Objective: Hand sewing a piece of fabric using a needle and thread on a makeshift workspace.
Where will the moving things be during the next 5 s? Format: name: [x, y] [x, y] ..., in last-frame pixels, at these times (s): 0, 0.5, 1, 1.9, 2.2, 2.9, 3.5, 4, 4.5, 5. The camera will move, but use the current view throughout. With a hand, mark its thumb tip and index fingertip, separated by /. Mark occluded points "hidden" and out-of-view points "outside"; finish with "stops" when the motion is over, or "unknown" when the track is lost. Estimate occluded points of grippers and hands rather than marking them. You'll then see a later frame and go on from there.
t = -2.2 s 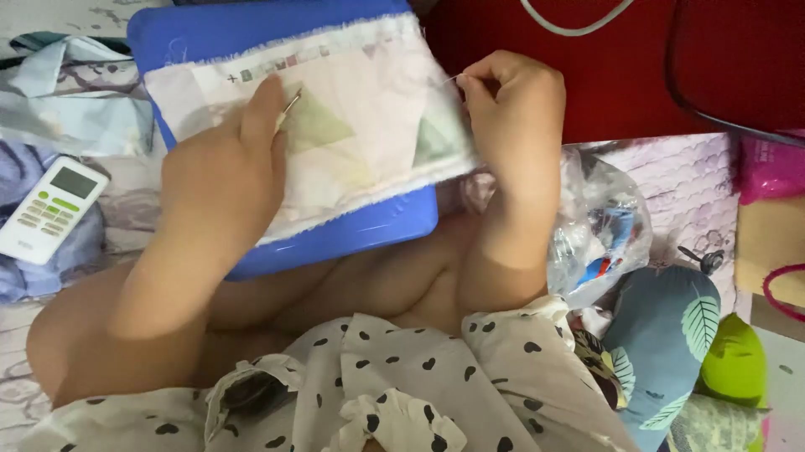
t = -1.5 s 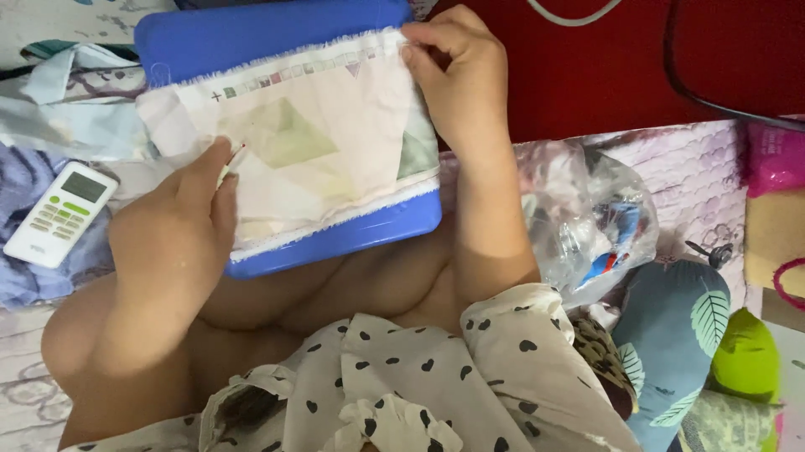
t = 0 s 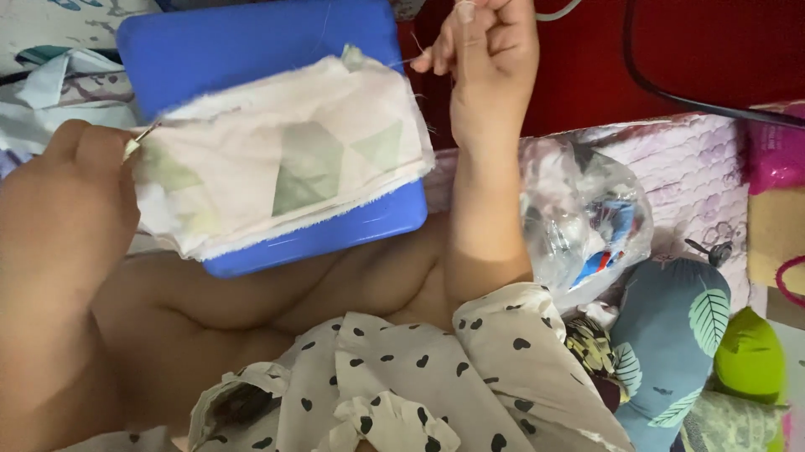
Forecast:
pale patterned fabric piece: [287, 157] [288, 136] [287, 132] [270, 122] [281, 135] [270, 130] [274, 131] [276, 130] [278, 129] [287, 131]
cream-handled seam ripper: [135, 144] [335, 109] [347, 93] [341, 60] [321, 28] [206, 101] [261, 131] [277, 125] [288, 127] [270, 112]
white thread strand: [434, 31] [434, 34] [431, 37] hidden hidden hidden hidden hidden hidden [433, 165]
left hand: [118, 162]/[113, 153] [334, 115]/[327, 115] [340, 108]/[333, 105] [338, 73]/[329, 73] [319, 41]/[309, 42] [204, 114]/[207, 112] [257, 143]/[254, 140] [271, 141]/[265, 134] [284, 142]/[276, 135] [271, 126]/[264, 118]
right hand: outside/[466, 15] [455, 7]/[450, 17] [454, 10]/[458, 34] [363, 62]/[371, 78] [359, 79]/[353, 83] [311, 101]/[307, 109] [319, 98]/[311, 103] [318, 100]/[309, 105] [317, 119]/[311, 124] [446, 156]/[436, 158]

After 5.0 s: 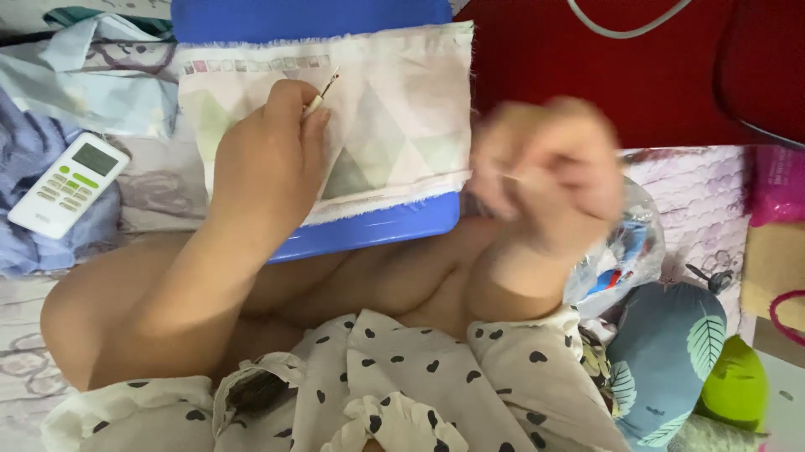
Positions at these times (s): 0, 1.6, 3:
pale patterned fabric piece: [330, 123] [329, 107] [355, 135]
cream-handled seam ripper: [316, 102] [272, 101] [311, 92]
left hand: [316, 116]/[308, 107] [283, 110]/[272, 97] [320, 103]/[312, 88]

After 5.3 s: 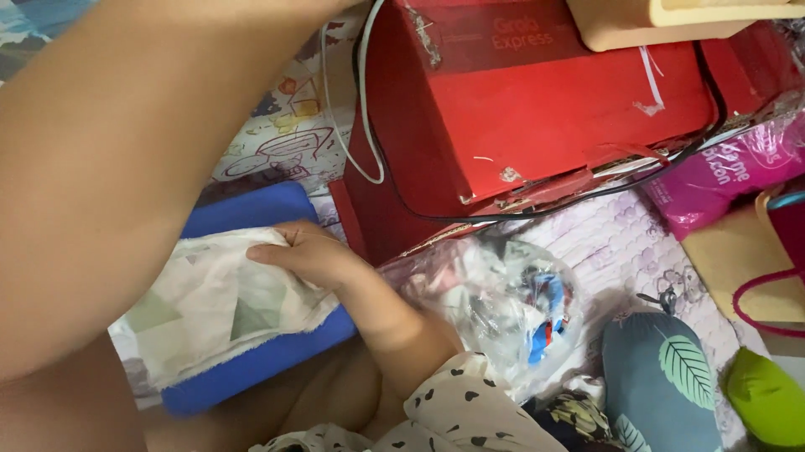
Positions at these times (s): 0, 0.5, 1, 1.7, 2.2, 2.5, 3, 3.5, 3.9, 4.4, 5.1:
pale patterned fabric piece: [220, 301] [219, 301] [242, 300] [256, 289] [244, 282] [243, 284] [231, 291] [167, 318] [162, 308] [227, 262] [194, 283]
cream-handled seam ripper: hidden hidden hidden [146, 244] [125, 246] [120, 256] [106, 281] [32, 327] [30, 306] [236, 280] [197, 289]
white thread strand: hidden hidden hidden hidden hidden hidden hidden hidden [274, 230] [424, 311] hidden
right hand: [253, 253]/[248, 247] [253, 251]/[250, 249] [271, 236]/[266, 241] [297, 248]/[290, 258] [290, 286]/[287, 261] [295, 276]/[303, 271] [307, 238]/[305, 248] [305, 224]/[299, 248] [295, 252]/[302, 274] [458, 311]/[465, 325] [559, 230]/[560, 233]

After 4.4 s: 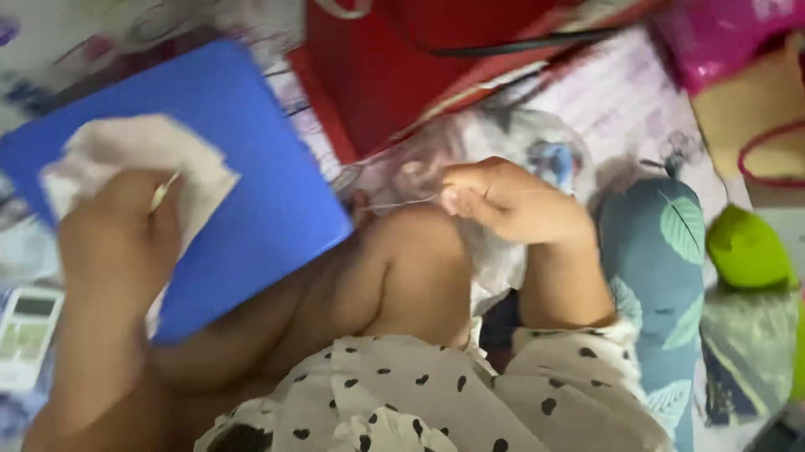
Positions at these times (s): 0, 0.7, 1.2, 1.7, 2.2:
pale patterned fabric piece: [141, 169] [114, 203] [117, 190] [103, 176] [150, 235]
cream-handled seam ripper: [162, 192] [117, 210] [87, 221] [133, 206] [178, 275]
left hand: [169, 190]/[163, 181] [114, 193]/[121, 192] [102, 208]/[108, 196] [137, 213]/[138, 188] [195, 271]/[211, 252]
right hand: [452, 197]/[459, 213] [551, 94]/[551, 98] [534, 134]/[533, 136] [523, 112]/[522, 113] [345, 307]/[299, 228]

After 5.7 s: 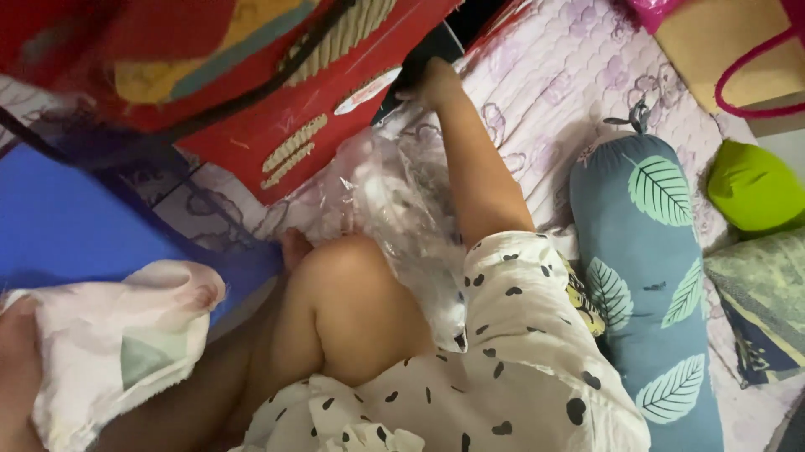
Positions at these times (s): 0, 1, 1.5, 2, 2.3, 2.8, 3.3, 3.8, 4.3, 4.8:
pale patterned fabric piece: [116, 345] [134, 332] [144, 335] [78, 388] outside [131, 388] [143, 389] outside outside outside
cream-handled seam ripper: hidden [13, 314] [27, 307] outside outside outside outside outside outside outside
clear plastic bag of scraps: [396, 220] [396, 220] [396, 220] [396, 220] [396, 220] [431, 240] [449, 147] [426, 205] stops
left hand: [24, 297]/[46, 306] [42, 295]/[45, 295] [49, 300]/[40, 298] [1, 374]/outside outside [16, 408]/[24, 396] [37, 401]/[45, 385] outside outside outside
right hand: [394, 98]/[426, 86] [391, 47]/[398, 31] [391, 92]/[389, 64] [132, 411]/[61, 367] outside/[40, 436] [437, 320]/[450, 256] [459, 167]/[468, 134] outside outside [49, 346]/[46, 358]

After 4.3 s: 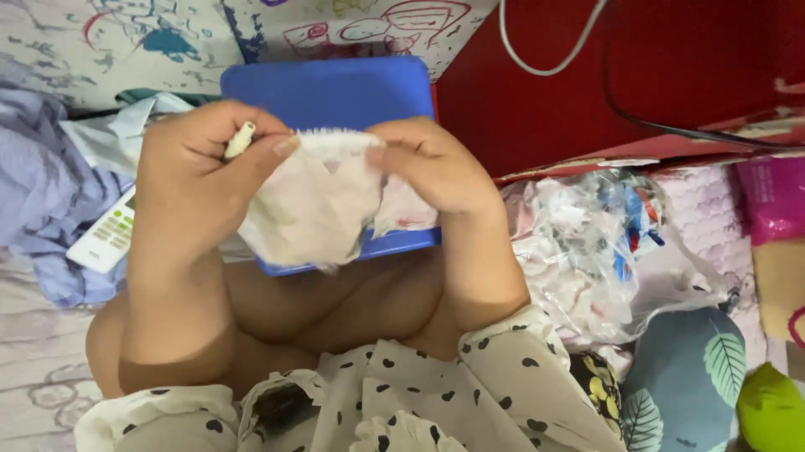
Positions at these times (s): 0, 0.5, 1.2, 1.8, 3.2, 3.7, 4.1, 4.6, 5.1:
pale patterned fabric piece: [321, 195] [330, 177] [368, 187] [352, 179] [346, 202] [352, 188] [362, 187] [363, 173] [360, 170]
cream-handled seam ripper: [240, 138] [223, 123] [285, 182] [363, 205] [299, 193] [287, 184] [279, 176] [359, 177] [367, 178]
left hand: [286, 138]/[287, 143] [266, 120]/[261, 132] [322, 176]/[312, 141] [311, 209]/[361, 193] [325, 185]/[320, 194] [314, 176]/[305, 181] [301, 173]/[293, 127] [316, 191]/[350, 167] [309, 195]/[358, 175]
right hand: [363, 154]/[353, 164] [389, 172]/[379, 177] [386, 185]/[398, 209] [418, 193]/[407, 199] [385, 176]/[383, 182] [366, 190]/[371, 207] [387, 171]/[378, 164] [396, 181]/[391, 179] [396, 192]/[403, 198]

